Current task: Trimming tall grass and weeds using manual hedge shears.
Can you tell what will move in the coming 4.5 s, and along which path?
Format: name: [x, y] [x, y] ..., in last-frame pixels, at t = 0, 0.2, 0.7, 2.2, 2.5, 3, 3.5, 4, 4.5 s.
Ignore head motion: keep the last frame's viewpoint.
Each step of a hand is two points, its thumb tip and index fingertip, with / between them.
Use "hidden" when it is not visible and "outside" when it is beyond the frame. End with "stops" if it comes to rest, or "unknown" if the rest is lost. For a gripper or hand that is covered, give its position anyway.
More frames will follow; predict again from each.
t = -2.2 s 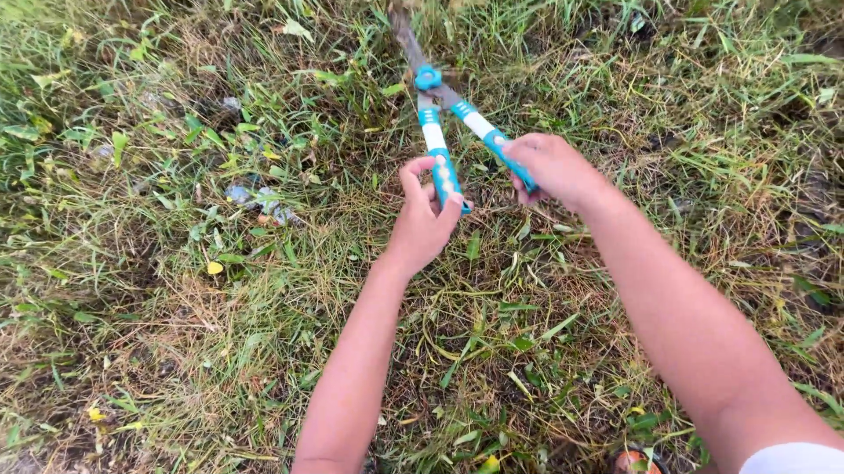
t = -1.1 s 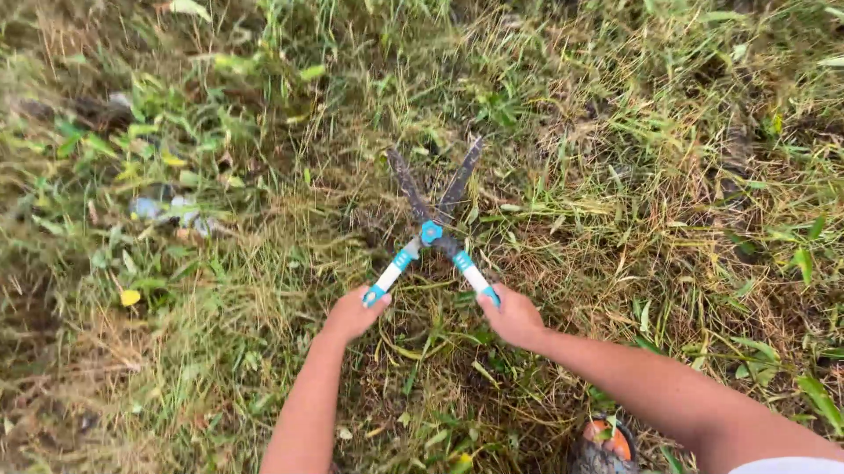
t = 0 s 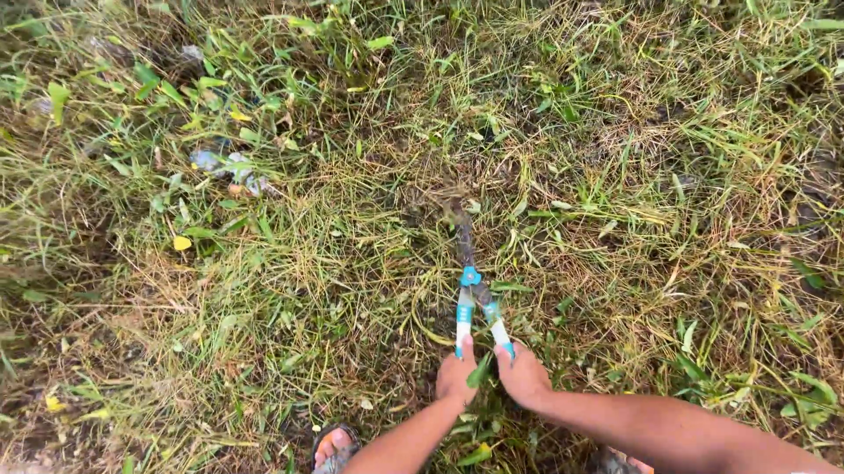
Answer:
teal and white hedge shears: [471, 279] [452, 259] [444, 207] [406, 223] [391, 209] [412, 188] [370, 206] [364, 207] [347, 191]
left hand: [466, 337]/[463, 365] [461, 321]/[466, 354] [419, 258]/[412, 285] [399, 287]/[404, 311] [381, 264]/[381, 294] [413, 245]/[413, 268] [391, 262]/[406, 289] [371, 262]/[382, 293] [369, 253]/[383, 281]
right hand: [499, 347]/[507, 354] [495, 323]/[503, 334] [489, 256]/[496, 264] [468, 265]/[477, 271] [443, 248]/[456, 258] [445, 243]/[452, 252] [435, 240]/[449, 248] [419, 241]/[438, 249] [400, 247]/[415, 253]

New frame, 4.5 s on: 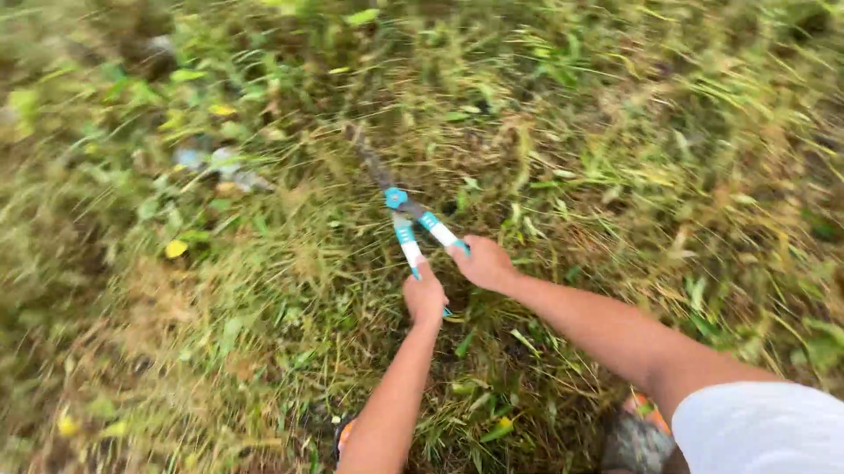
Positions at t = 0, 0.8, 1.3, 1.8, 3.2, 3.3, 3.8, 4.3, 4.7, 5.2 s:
teal and white hedge shears: [397, 201] [606, 269] [648, 238] [642, 228] [576, 180] [574, 182] [609, 157] [626, 153] [622, 125] [575, 127]
left hand: [421, 258]/[435, 285] [543, 294]/[513, 302] [603, 273]/[580, 288] [614, 283]/[598, 305] [557, 232]/[548, 252] [556, 239]/[554, 262] [605, 200]/[589, 194] [609, 123]/[610, 137] [601, 61]/[606, 93] [559, 150]/[563, 157]
right hand: [451, 250]/[465, 255] [645, 349]/[646, 361] [670, 307]/[668, 322] [649, 301]/[645, 317] [589, 239]/[592, 255] [592, 242]/[595, 252] [656, 212]/[656, 194] [645, 125]/[660, 175] [655, 63]/[677, 112] [600, 166]/[608, 181]

